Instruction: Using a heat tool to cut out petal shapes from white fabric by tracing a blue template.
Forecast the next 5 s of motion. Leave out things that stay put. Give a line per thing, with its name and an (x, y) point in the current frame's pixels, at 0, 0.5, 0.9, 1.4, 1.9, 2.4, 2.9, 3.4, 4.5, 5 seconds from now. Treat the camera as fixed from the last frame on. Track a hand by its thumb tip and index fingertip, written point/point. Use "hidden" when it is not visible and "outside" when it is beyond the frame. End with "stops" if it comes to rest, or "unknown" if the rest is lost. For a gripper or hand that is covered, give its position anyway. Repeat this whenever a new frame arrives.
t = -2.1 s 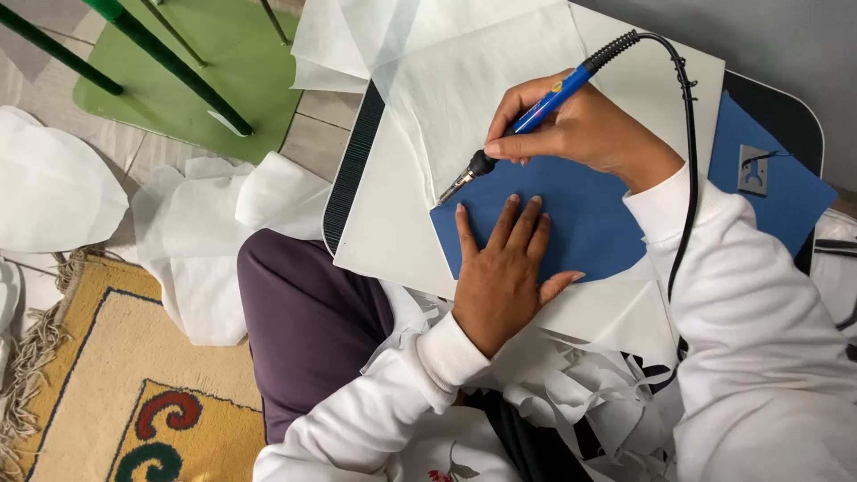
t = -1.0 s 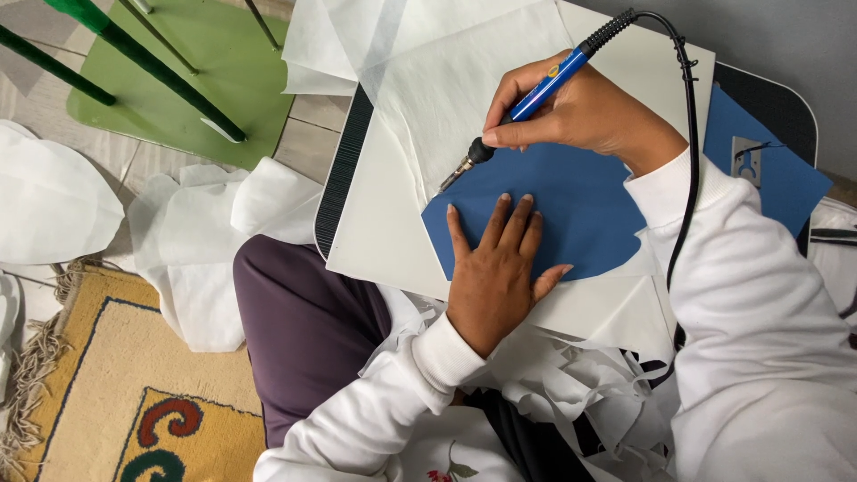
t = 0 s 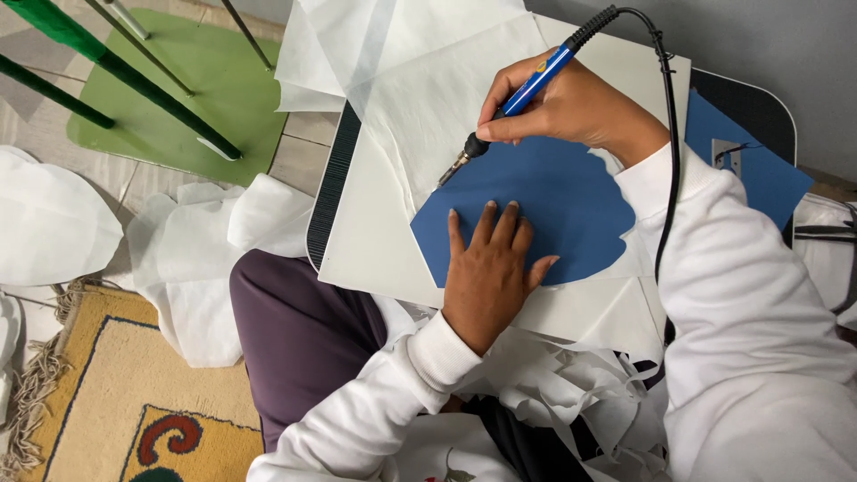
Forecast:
blue soldering iron: (521, 99) (516, 95) (516, 94) (523, 91) (528, 88) (533, 82) (534, 78) (534, 75) (518, 75) (517, 72)
left hand: (557, 258)/(521, 224) (512, 230)/(516, 203) (505, 224)/(514, 205) (510, 224)/(514, 210) (508, 226)/(514, 211) (505, 227)/(514, 210) (507, 226)/(513, 212) (505, 226)/(512, 212) (509, 220)/(508, 215) (505, 220)/(506, 217)
right hand: (483, 139)/(483, 124) (480, 133)/(480, 118) (479, 134)/(481, 117) (486, 128)/(489, 110) (491, 124)/(493, 106) (495, 118)/(498, 100) (499, 113)/(501, 95) (501, 108)/(504, 89) (490, 106)/(492, 91) (490, 109)/(491, 90)

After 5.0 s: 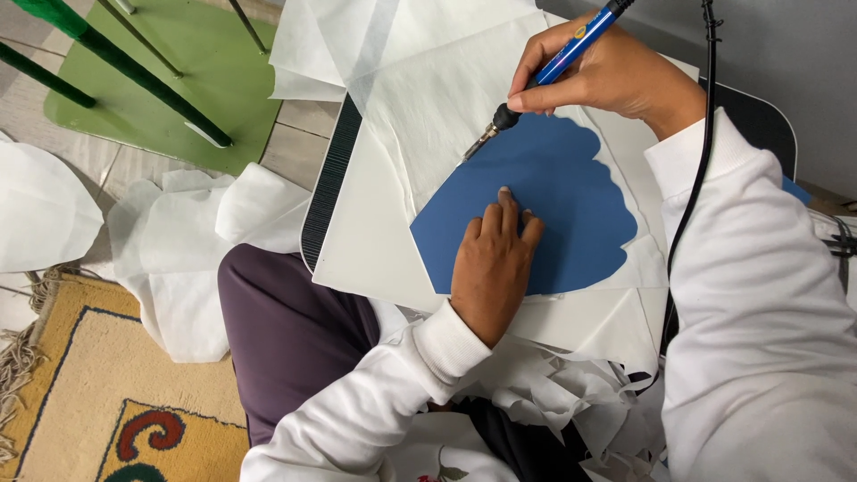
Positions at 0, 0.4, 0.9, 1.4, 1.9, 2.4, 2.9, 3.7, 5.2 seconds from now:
blue soldering iron: (544, 78) (545, 76) (546, 76) (547, 74) (553, 71) (563, 70) (567, 66) (582, 61) (603, 56)
left hand: (519, 227)/(520, 224) (516, 228)/(520, 217) (508, 214)/(507, 225) (510, 216)/(513, 217) (546, 238)/(520, 194) (551, 243)/(519, 179) (556, 238)/(513, 173) (553, 242)/(515, 173) (554, 244)/(517, 179)
right hand: (514, 113)/(515, 94) (515, 111)/(515, 92) (512, 112)/(514, 91) (515, 110)/(516, 89) (524, 109)/(525, 85) (530, 109)/(531, 85) (535, 103)/(535, 79) (552, 94)/(550, 74) (566, 90)/(567, 69)

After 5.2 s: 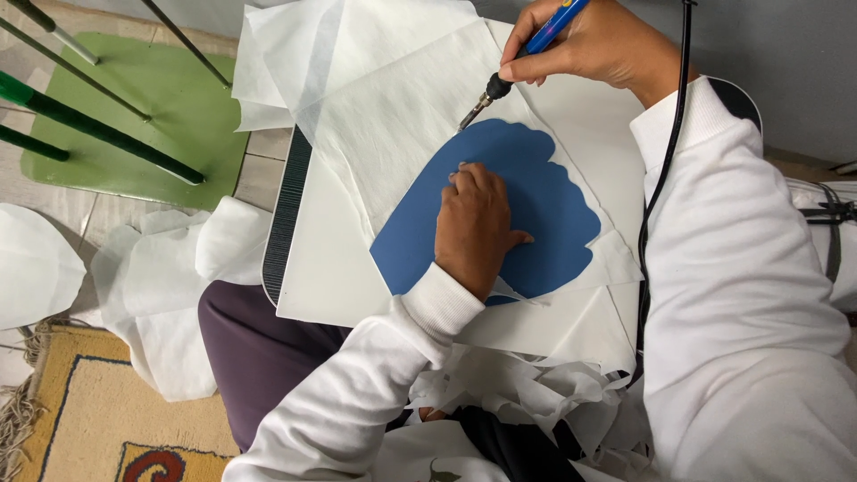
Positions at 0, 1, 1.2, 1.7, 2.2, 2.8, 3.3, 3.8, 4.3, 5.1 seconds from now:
blue soldering iron: (533, 46) (542, 38) (542, 38) (548, 36) (555, 33) (562, 35) (566, 38) (570, 39) (572, 42) (603, 47)
left hand: (523, 236)/(477, 176) (522, 234)/(475, 178) (521, 238)/(484, 181) (523, 237)/(484, 187) (522, 236)/(484, 184) (524, 236)/(484, 179) (525, 233)/(478, 154) (525, 233)/(478, 156) (525, 234)/(477, 159) (526, 231)/(479, 166)
right hand: (502, 84)/(501, 63) (512, 76)/(515, 52) (514, 73)/(516, 52) (522, 73)/(525, 52) (532, 69)/(531, 48) (539, 69)/(540, 52) (545, 75)/(551, 53) (552, 77)/(558, 55) (556, 80)/(562, 58) (589, 87)/(598, 65)

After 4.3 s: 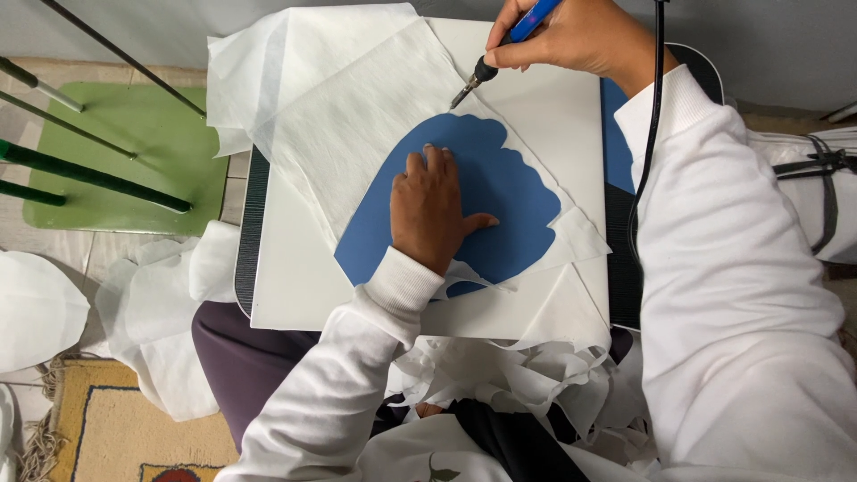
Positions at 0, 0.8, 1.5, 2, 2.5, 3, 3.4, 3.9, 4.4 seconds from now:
blue soldering iron: (520, 29) (549, 29) (746, 121) (659, 166) (662, 143) stops
left hand: (495, 222)/(435, 156) (495, 220)/(437, 163) (493, 220)/(438, 158) (497, 218)/(448, 162) (492, 213)/(443, 173) (496, 209)/(445, 171) (494, 211)/(444, 171) (487, 210)/(443, 171) (318, 221)/(284, 201)
right hand: (486, 69)/(488, 47) (517, 70)/(523, 48) (752, 120)/(755, 116) (674, 183)/(672, 173) (627, 126)/(617, 111) (477, 99)/(481, 71) (479, 92)/(472, 75) (481, 119)/(479, 117) (472, 227)/(453, 206)

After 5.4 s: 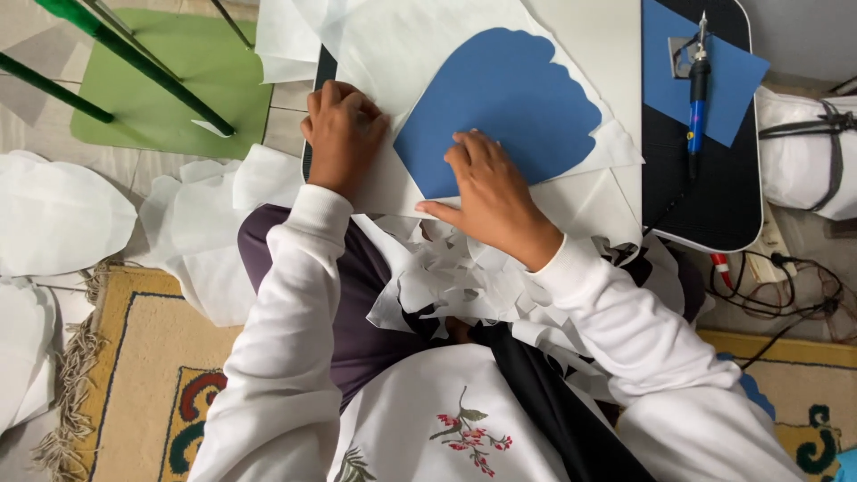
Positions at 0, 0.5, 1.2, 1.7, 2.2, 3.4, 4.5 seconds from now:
blue petal-shaped template: (498, 112) (503, 104) (527, 91) (639, 36) hidden (557, 22) (557, 22)
white fabric petal: hidden (513, 105) (513, 105) (513, 105) (513, 105) (513, 105) (511, 149)
left hand: (383, 121)/(374, 118) (383, 123)/(373, 107) (443, 162)/(456, 125) (452, 183)/(460, 147) (454, 182)/(460, 146) (391, 115)/(401, 100) (393, 115)/(406, 108)
right hand: (421, 204)/(452, 162) (471, 156)/(476, 157) (521, 141)/(516, 119) outside unknown

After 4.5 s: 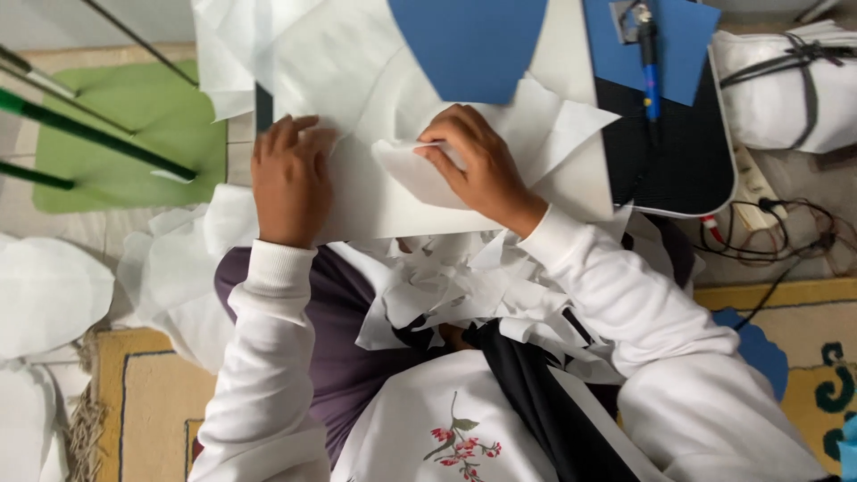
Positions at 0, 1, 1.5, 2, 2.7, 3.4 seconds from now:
white fabric petal: (449, 158) (448, 187) (433, 176) (417, 161) (407, 154) (403, 151)
white fabric offcut strip: (565, 127) (537, 120) (541, 120) (552, 115) (547, 109) (546, 120)
left hand: (327, 144)/(340, 133) (385, 190)/(378, 181) (384, 151)/(378, 141) (365, 144)/(356, 127) (352, 146)/(346, 133) (350, 143)/(337, 125)
right hand: (419, 147)/(422, 140) (520, 80)/(528, 64) (553, 127)/(556, 78) (579, 114)/(569, 82) (592, 109)/(577, 80) (578, 97)/(576, 72)

